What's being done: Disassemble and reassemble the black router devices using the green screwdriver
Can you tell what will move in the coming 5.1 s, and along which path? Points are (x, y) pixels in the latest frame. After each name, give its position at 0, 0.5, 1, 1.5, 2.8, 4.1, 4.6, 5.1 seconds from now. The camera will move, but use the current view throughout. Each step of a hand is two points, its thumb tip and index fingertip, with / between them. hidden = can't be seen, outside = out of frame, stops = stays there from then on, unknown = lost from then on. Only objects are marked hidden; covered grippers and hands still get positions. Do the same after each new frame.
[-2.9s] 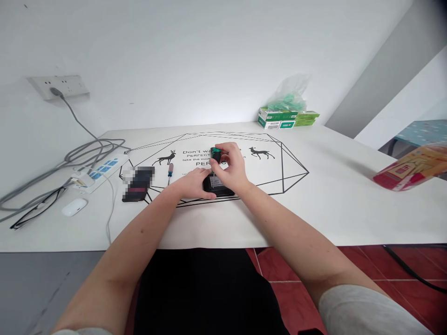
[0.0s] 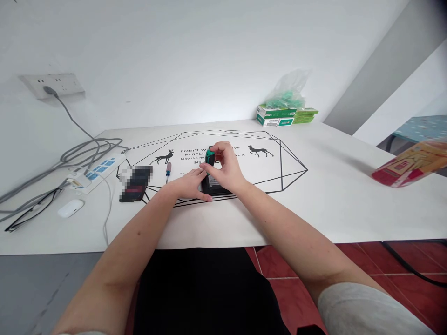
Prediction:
green and black screwdriver: (210, 162) (210, 163) (210, 160) (216, 157) (245, 151) (245, 164) stops
small red and blue screwdriver: (168, 170) (168, 170) (168, 170) (168, 170) hidden (180, 153) (179, 155) (184, 154)
black router shell: (217, 191) (217, 190) (217, 190) (218, 190) (217, 191) (209, 189) stops
left hand: (213, 201)/(212, 169) (213, 200)/(210, 174) (211, 200)/(213, 170) (212, 196)/(211, 172) (177, 166)/(172, 167) (187, 152)/(177, 152) (186, 156)/(175, 142) (192, 157)/(182, 141)
right hand: (202, 165)/(210, 152) (215, 159)/(204, 151) (206, 161)/(208, 149) (213, 154)/(218, 141) (242, 154)/(242, 148) (213, 196)/(204, 171) (210, 196)/(202, 171) (209, 196)/(201, 171)

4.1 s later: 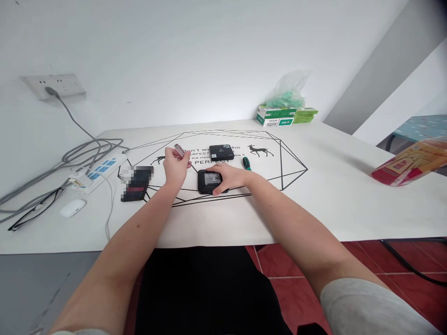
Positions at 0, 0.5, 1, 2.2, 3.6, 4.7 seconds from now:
small red and blue screwdriver: (182, 153) (180, 154) (186, 154) (183, 162) (175, 168) (175, 168)
black router cover with label and metal plate: (212, 180) (211, 180) (210, 179) (210, 180) (218, 176) (210, 196)
black router shell: (210, 189) (209, 189) (208, 189) (209, 189) (208, 179) (206, 175)
left hand: (189, 152)/(178, 152) (188, 156)/(176, 142) (193, 157)/(183, 141) (194, 165)/(182, 154) (205, 191)/(206, 169) (201, 182)/(199, 169)
right hand: (214, 195)/(205, 171) (211, 196)/(203, 171) (210, 196)/(202, 171) (215, 195)/(202, 171) (216, 166)/(209, 159) (207, 177)/(206, 174)

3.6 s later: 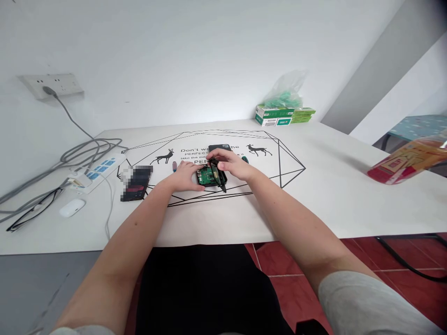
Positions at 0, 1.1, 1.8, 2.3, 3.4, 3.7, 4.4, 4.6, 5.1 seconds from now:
green and black screwdriver: (244, 160) (244, 160) (244, 160) hidden hidden hidden (219, 151) (205, 156) (198, 160)
black router cover with label and metal plate: (218, 175) (210, 195) stops
black router shell: (207, 179) (206, 174) (207, 177) (206, 173) (204, 169) stops
green circuit board: (206, 175) (203, 172) (207, 173) (208, 159) (228, 162) stops
left hand: (204, 190)/(205, 169) (201, 181)/(198, 168) (200, 182)/(198, 169) (197, 162)/(203, 160) (201, 177)/(197, 165) (200, 177)/(196, 164) (203, 209)/(198, 195) (203, 206)/(199, 194) (206, 204)/(210, 174)
right hand: (216, 165)/(209, 158) (207, 176)/(205, 173) (199, 172)/(198, 172) (213, 154)/(219, 159) (238, 162)/(237, 162) (238, 160)/(239, 159) (214, 150)/(219, 137) (199, 159)/(201, 144) (195, 162)/(194, 147)

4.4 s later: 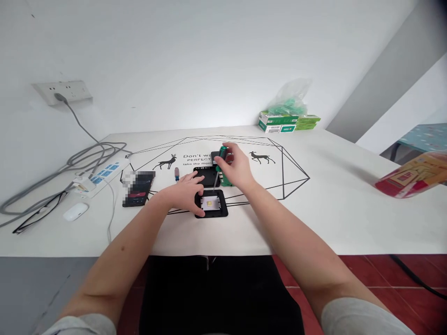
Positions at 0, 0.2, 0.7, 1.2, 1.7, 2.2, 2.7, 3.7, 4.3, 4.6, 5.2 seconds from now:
green and black screwdriver: (221, 160) (206, 166) (200, 169) (201, 169) (203, 171) stops
left hand: (204, 216)/(199, 202) (204, 213)/(200, 202) (207, 211)/(212, 181) (208, 212)/(214, 181) (206, 211)/(210, 180) (206, 209)/(206, 182) (205, 208)/(208, 182) (205, 206)/(208, 182) stops
right hand: (216, 157)/(221, 145) (201, 167)/(203, 151) (197, 170)/(196, 155) (197, 171)/(197, 156) (197, 166)/(200, 160) (208, 161)/(198, 160) (201, 167)/(203, 156) (201, 167)/(208, 161) (214, 162)/(202, 162) (199, 172)/(209, 160) (213, 166)/(202, 161)

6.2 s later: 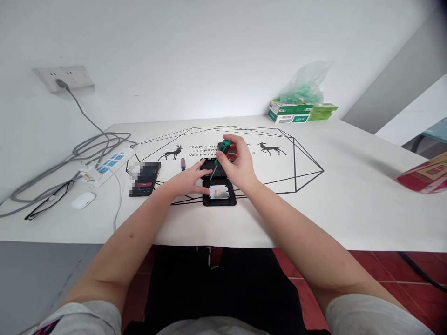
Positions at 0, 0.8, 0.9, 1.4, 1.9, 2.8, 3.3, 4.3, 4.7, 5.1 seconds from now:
green and black screwdriver: (221, 154) (219, 155) (220, 156) (215, 166) (214, 165) (212, 170) (214, 165) stops
left hand: (211, 192)/(211, 173) (189, 164)/(195, 161) (188, 161)/(194, 158) (211, 205)/(213, 188) (209, 201)/(211, 185) stops
right hand: (218, 153)/(221, 139) (215, 156)/(218, 144) (216, 156)/(219, 143) (208, 167)/(208, 155) (207, 167)/(208, 154) (217, 155)/(209, 159) (210, 161)/(210, 151) (215, 159)/(206, 157) (209, 163)/(212, 158) (215, 160)/(209, 154)

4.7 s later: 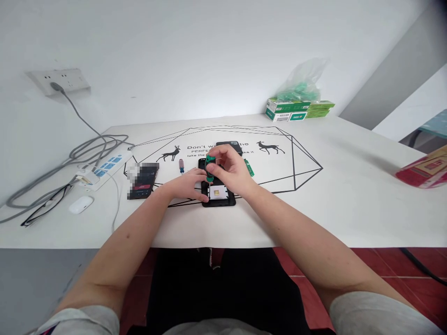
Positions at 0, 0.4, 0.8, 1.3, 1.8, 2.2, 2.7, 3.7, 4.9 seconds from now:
green and black screwdriver: (210, 168) (213, 168) (211, 168) (213, 167) (212, 167) (213, 165) (210, 166) (220, 154) (224, 156)
left hand: (209, 202)/(212, 187) (209, 202)/(212, 187) (208, 202)/(212, 187) (208, 202)/(213, 187) (208, 202)/(212, 187) (208, 201)/(212, 187) (209, 202)/(213, 186) (198, 171)/(197, 174) (212, 205)/(210, 192)
right hand: (207, 164)/(210, 158) (213, 160)/(207, 154) (218, 157)/(207, 160) (207, 165)/(214, 154) (219, 162)/(206, 155) (204, 167)/(212, 152) (219, 160)/(204, 153) (217, 153)/(222, 140) (219, 156)/(220, 146)

